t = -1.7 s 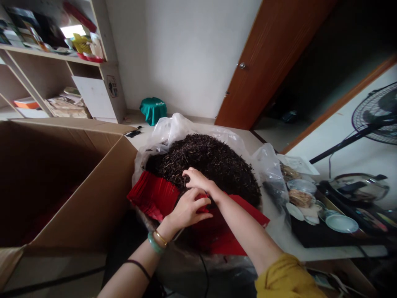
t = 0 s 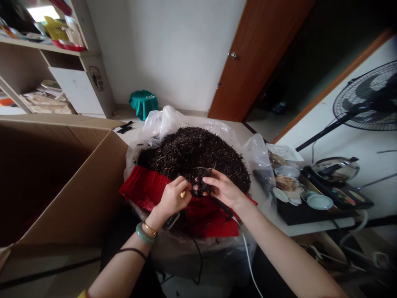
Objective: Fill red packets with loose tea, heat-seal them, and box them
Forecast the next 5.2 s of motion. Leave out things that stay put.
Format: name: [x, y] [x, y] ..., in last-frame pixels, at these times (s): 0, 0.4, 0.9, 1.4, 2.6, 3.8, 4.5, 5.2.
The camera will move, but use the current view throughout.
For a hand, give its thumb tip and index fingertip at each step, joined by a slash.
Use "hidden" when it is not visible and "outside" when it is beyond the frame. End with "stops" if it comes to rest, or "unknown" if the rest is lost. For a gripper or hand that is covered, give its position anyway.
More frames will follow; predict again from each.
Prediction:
handful of dark tea leaves: [201, 182] [198, 177] [195, 176] [193, 183] [191, 187] hidden hidden hidden
left hand: [185, 190]/[190, 192] [185, 188]/[188, 190] [182, 187]/[184, 188] [181, 186]/[182, 187] [182, 191]/[185, 191] [185, 190]/[189, 191] [189, 191]/[193, 192] [193, 192]/[197, 192]
right hand: [202, 179]/[202, 175] [193, 174]/[197, 168] [191, 181]/[191, 172] [191, 186]/[186, 182] [191, 185]/[184, 186] [193, 194]/[191, 194] [197, 188]/[198, 190] [207, 183]/[209, 187]

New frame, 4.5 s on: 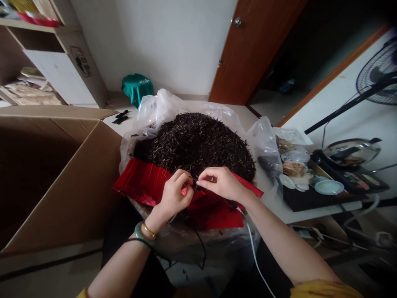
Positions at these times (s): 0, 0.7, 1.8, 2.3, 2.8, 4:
red foil tea packet: [187, 192] [193, 190] [190, 190] [192, 189] [192, 190] [199, 193]
left hand: [188, 185]/[192, 186] [193, 185]/[197, 186] [190, 185]/[193, 183] [188, 184]/[192, 180] [193, 187]/[196, 181] [203, 199]/[205, 176]
right hand: [197, 182]/[198, 184] [208, 176]/[210, 180] [197, 193]/[196, 189] [201, 182]/[193, 177] [201, 182]/[198, 185] [202, 187]/[201, 193]

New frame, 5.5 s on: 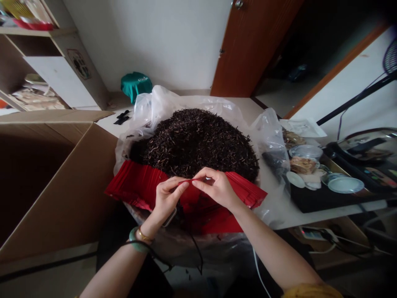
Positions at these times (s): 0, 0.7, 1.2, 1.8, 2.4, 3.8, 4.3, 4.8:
red foil tea packet: [190, 195] [190, 197] [187, 187] [185, 186] [190, 191] [193, 198] [194, 193] [189, 197]
black handheld heat sealer: hidden hidden [221, 191] [212, 185] [213, 183] [208, 185] [215, 177] [215, 185]
left hand: [189, 183]/[191, 184] [188, 183]/[189, 188] [196, 186]/[193, 179] [194, 184]/[192, 179] [202, 195]/[200, 191] [205, 198]/[202, 199] [203, 196]/[201, 192] [191, 181]/[191, 189]
right hand: [192, 181]/[194, 184] [189, 184]/[192, 188] [205, 175]/[203, 170] [209, 195]/[211, 185] [208, 199]/[202, 171] [201, 190]/[196, 179] [210, 186]/[208, 168] [214, 191]/[211, 180]

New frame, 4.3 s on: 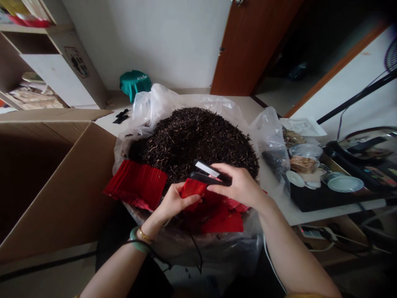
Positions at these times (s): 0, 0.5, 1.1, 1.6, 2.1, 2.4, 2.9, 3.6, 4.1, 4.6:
red foil tea packet: [193, 193] [188, 197] [188, 205] [176, 203] hidden hidden hidden hidden hidden hidden
black handheld heat sealer: [214, 176] [214, 185] [201, 198] [179, 222] [214, 271] [221, 225] [219, 193] [242, 180] [240, 179] [250, 187]
left hand: [202, 196]/[200, 192] [190, 180]/[190, 189] [192, 186]/[192, 193] [170, 183]/[171, 196] unknown
right hand: [209, 186]/[207, 168] [213, 190]/[210, 180] [196, 190]/[197, 188] [197, 192]/[197, 187] [208, 198]/[205, 193] [213, 196]/[209, 193] [213, 198]/[210, 189] [228, 182]/[234, 177] [227, 180]/[226, 172] [215, 215]/[209, 210]

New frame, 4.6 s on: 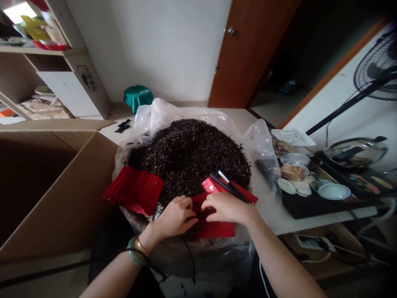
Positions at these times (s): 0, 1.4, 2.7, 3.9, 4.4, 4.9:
red foil tea packet: [198, 206] [188, 200] [191, 200] [195, 196] [197, 192] [193, 194]
red packet with gold label: [200, 211] [197, 203] [201, 207] [189, 208] [193, 207] [193, 207]
left hand: [199, 220]/[196, 220] [187, 197]/[184, 185] [186, 193]/[185, 187] [190, 199]/[187, 210] [189, 197]/[190, 205] [186, 194]/[187, 199]
right hand: [207, 218]/[202, 214] [202, 194]/[196, 189] [198, 198]/[202, 200] [195, 190]/[198, 197] [192, 197]/[199, 200] [192, 202]/[199, 206]

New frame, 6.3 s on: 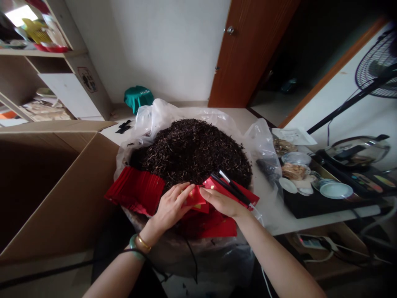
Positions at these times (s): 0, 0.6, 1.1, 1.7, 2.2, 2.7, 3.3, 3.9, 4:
red foil tea packet: [194, 195] [191, 195] [184, 189] [177, 184] [176, 185] [177, 182] [178, 178] stops
handful of dark tea leaves: hidden hidden hidden hidden [182, 170] [190, 160] [184, 170] [183, 175] [182, 173]
left hand: [192, 202]/[194, 185] [191, 202]/[197, 194] [184, 198]/[188, 194] [180, 195]/[182, 189] [183, 192]/[179, 188] [184, 189]/[179, 186] [184, 184]/[182, 179] stops
right hand: [198, 189]/[185, 197] [204, 180]/[180, 200] [194, 187]/[182, 195] [180, 177]/[175, 160] [184, 183]/[178, 169] [188, 167]/[185, 163] [179, 177]/[178, 170] [182, 172]/[175, 175] [184, 168]/[178, 168]

